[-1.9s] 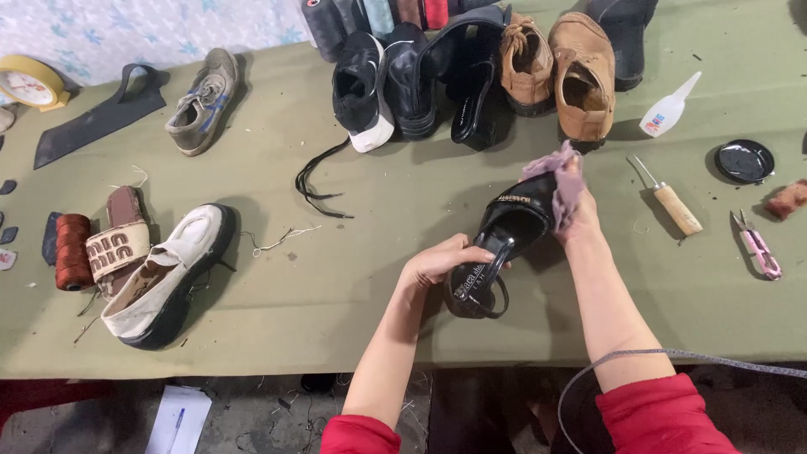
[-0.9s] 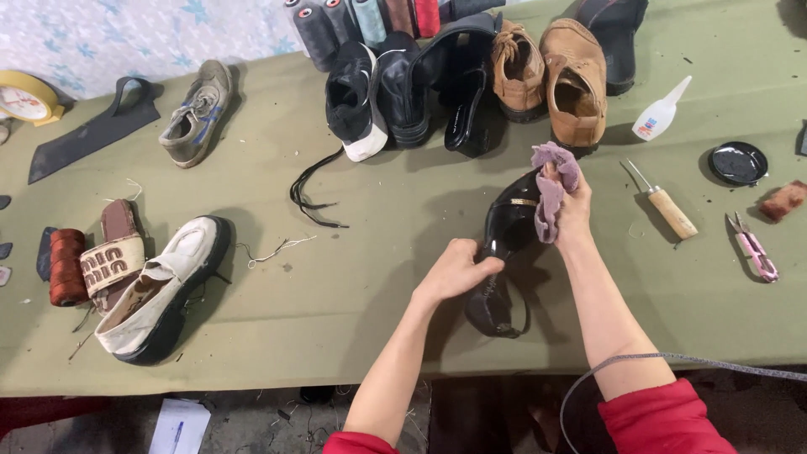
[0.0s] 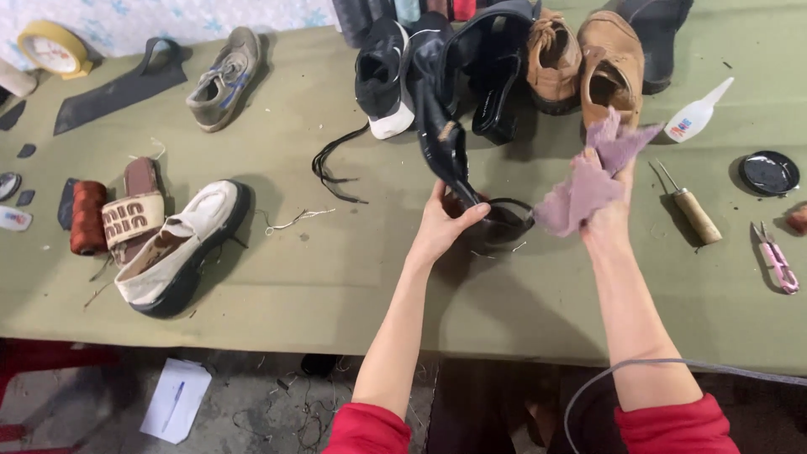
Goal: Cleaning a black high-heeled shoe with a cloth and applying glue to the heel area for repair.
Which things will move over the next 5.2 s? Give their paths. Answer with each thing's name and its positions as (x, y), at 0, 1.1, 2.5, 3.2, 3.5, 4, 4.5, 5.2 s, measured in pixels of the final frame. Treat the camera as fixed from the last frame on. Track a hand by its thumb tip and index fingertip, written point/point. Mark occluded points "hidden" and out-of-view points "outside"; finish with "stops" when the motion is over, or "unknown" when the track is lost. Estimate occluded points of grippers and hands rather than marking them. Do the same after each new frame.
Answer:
black slingback high-heeled shoe: (464, 183) (472, 179) (446, 189) (440, 194) (438, 201) (439, 199) (446, 182) (447, 184)
purple cloth: (593, 174) (496, 153) (507, 174) (504, 159) (471, 169) (475, 162) (409, 228) (421, 223)
left hand: (487, 209)/(465, 176) (497, 221)/(475, 182) (420, 194)/(474, 193) (435, 191)/(467, 196) (435, 195)/(459, 200) (438, 192)/(466, 196) (434, 190)/(463, 188) (437, 191)/(455, 182)
right hand: (583, 155)/(592, 138) (503, 175)/(494, 146) (524, 177)/(513, 144) (515, 176)/(503, 146) (487, 195)/(467, 168) (497, 185)/(475, 161) (433, 242)/(407, 233) (445, 243)/(416, 222)

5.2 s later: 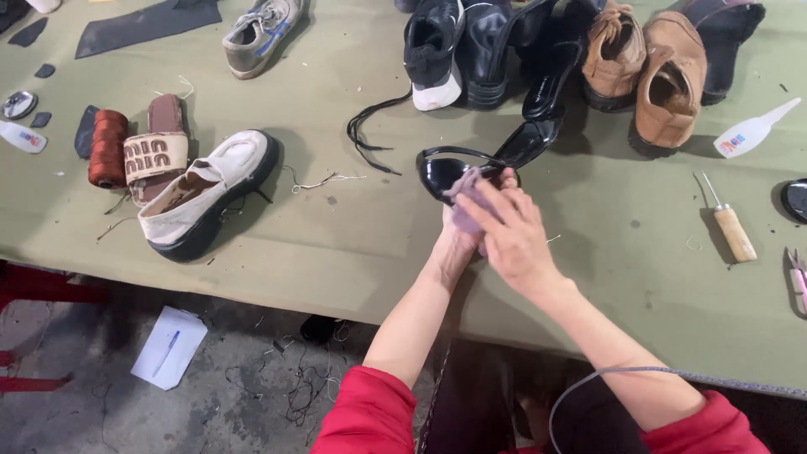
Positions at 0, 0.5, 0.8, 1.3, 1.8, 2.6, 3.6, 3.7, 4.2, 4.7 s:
black slingback high-heeled shoe: (492, 164) (499, 157) (505, 156) (512, 151) (501, 130) (486, 143) (489, 140) (491, 142) stops
purple cloth: (467, 199) (468, 183) (484, 181) (514, 180) (649, 128) (594, 142) (570, 134) (583, 140) (568, 136) (573, 145)
left hand: (480, 171)/(501, 164) (453, 206)/(462, 163) (451, 179)/(444, 151) (466, 183)/(498, 165) (518, 141)/(527, 129) (525, 130)/(503, 138) (546, 136)/(513, 137) (543, 135)/(513, 137) (537, 135)/(516, 139) (537, 139)/(518, 141)
right hand: (488, 223)/(462, 197) (443, 223)/(436, 182) (434, 203)/(420, 181) (441, 200)/(434, 190) (679, 97)/(688, 71) (613, 130)/(594, 121) (569, 132)/(588, 114) (576, 134)/(582, 123) (563, 140)/(584, 118) (614, 124)/(595, 110)

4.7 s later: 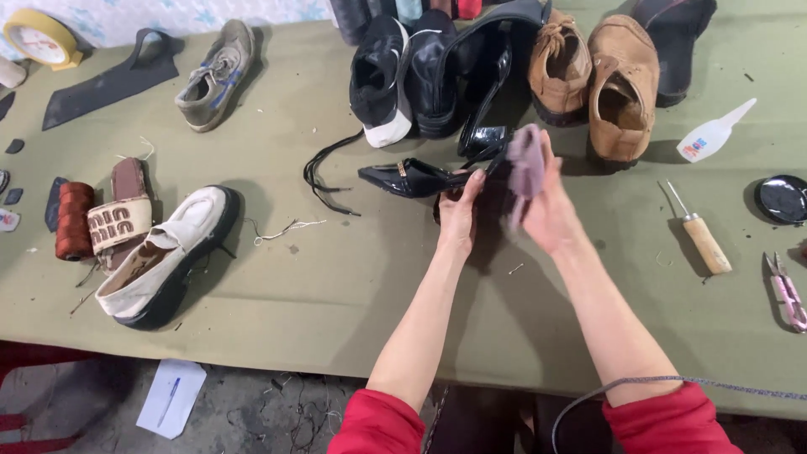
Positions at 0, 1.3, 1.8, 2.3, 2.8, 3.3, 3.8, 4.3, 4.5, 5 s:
black slingback high-heeled shoe: (441, 180) (446, 178) (454, 176) (459, 178) (446, 180) (451, 176) (455, 181) (433, 182) (450, 184) (436, 184)
purple cloth: (523, 170) (541, 165) (541, 165) (557, 159) (541, 166) (565, 166) (557, 159) (566, 166) (551, 164) (541, 176)
left hand: (485, 168)/(470, 168) (500, 178)/(478, 164) (479, 175)/(474, 166) (500, 192)/(486, 168) (490, 184)/(473, 169) (497, 188)/(479, 169) (513, 190)/(495, 166) (496, 188)/(482, 163) (507, 193)/(484, 161) (470, 182)/(462, 160)
right hand: (560, 146)/(540, 132) (525, 157)/(527, 149) (534, 160)/(512, 157) (559, 152)/(523, 147) (522, 171)/(531, 138) (590, 146)/(552, 129) (536, 162)/(525, 143) (607, 140)/(544, 134) (539, 163)/(526, 152) (549, 158)/(535, 140)

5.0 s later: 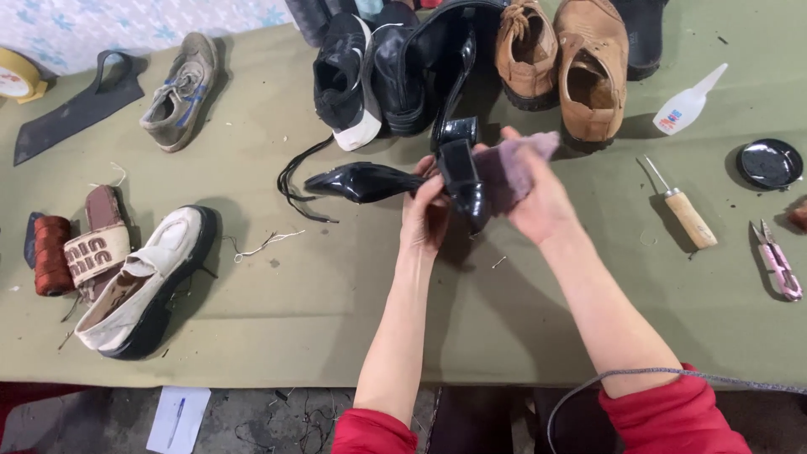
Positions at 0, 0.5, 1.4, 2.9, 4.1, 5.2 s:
black slingback high-heeled shoe: (410, 184) (417, 188) (406, 189) (426, 195) (416, 194) (426, 197)
purple cloth: (514, 166) (499, 177) (491, 191) (512, 179) stops
left hand: (443, 179)/(433, 157) (470, 203)/(449, 168) (438, 174)/(429, 164) (502, 187)/(476, 167) (444, 174)/(435, 159) (492, 194)/(470, 175)
right hand: (520, 148)/(506, 130) (475, 181)/(493, 145) (470, 190)/(475, 170) (483, 178)/(496, 150) (516, 175)/(489, 143) (491, 181)/(500, 159)

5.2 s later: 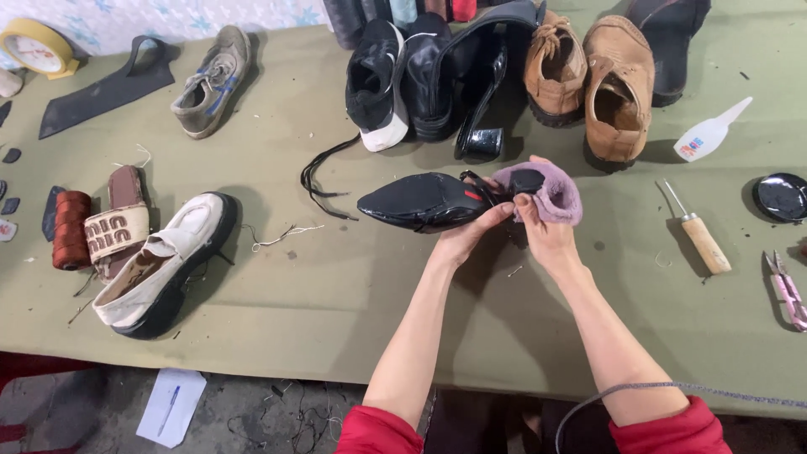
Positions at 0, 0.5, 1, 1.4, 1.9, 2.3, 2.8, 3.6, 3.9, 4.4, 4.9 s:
black slingback high-heeled shoe: (451, 202) (468, 201) (455, 200) (431, 199) (494, 219) (507, 253) (501, 263) (491, 251) (491, 247) (506, 261) (488, 235)
purple cloth: (550, 192) (590, 187) (602, 174) (520, 188) (602, 177) (581, 185) (655, 206) (739, 241) stops
white glue bottle: (701, 139) (701, 139) (701, 139) (701, 139) (701, 139) (701, 139) (701, 139) (709, 135) (725, 134) (570, 212) (563, 207)
glue bottle cap: (739, 108) (739, 108) (739, 108) (739, 108) (739, 108) (739, 108) (739, 108) (741, 108) (781, 115) (597, 193) (584, 183)
left hand: (518, 204)/(496, 184) (515, 218)/(507, 181) (493, 202)/(486, 171) (458, 180)/(450, 169) (521, 213)/(505, 233) (532, 246)/(513, 255) (520, 239)/(511, 244) (515, 242)/(509, 242) (512, 244)/(510, 245) (526, 246)/(492, 234) (475, 226)/(469, 210)
right hand: (519, 191)/(529, 171) (595, 161)/(574, 177) (603, 156)/(597, 165) (517, 197)/(514, 185) (612, 172)/(607, 185) (582, 184)/(592, 180) (643, 208)/(643, 203) (682, 146)/(743, 124) (699, 137)/(716, 133) (553, 216)/(570, 210) (548, 215)/(565, 208)

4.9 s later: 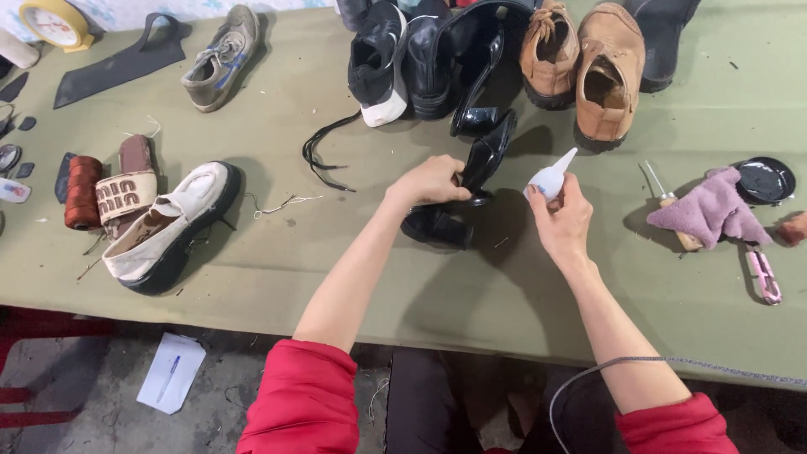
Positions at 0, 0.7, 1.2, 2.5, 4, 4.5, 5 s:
black slingback high-heeled shoe: (467, 187) (466, 192) (466, 192) (487, 145) (494, 127) stops
white glue bottle: (547, 182) (523, 193) (533, 187) (570, 166) (583, 152) stops
glue bottle cap: (567, 158) (526, 149) (374, 135) stops
left hand: (464, 197)/(459, 184) (523, 155)/(522, 145) (374, 140)/(374, 135) (475, 187)/(481, 152) (467, 190)/(476, 156) stops
right hand: (533, 190)/(551, 184) (519, 204)/(524, 192) (523, 197)/(536, 190) (570, 167)/(578, 151) (587, 143)/(582, 138) stops

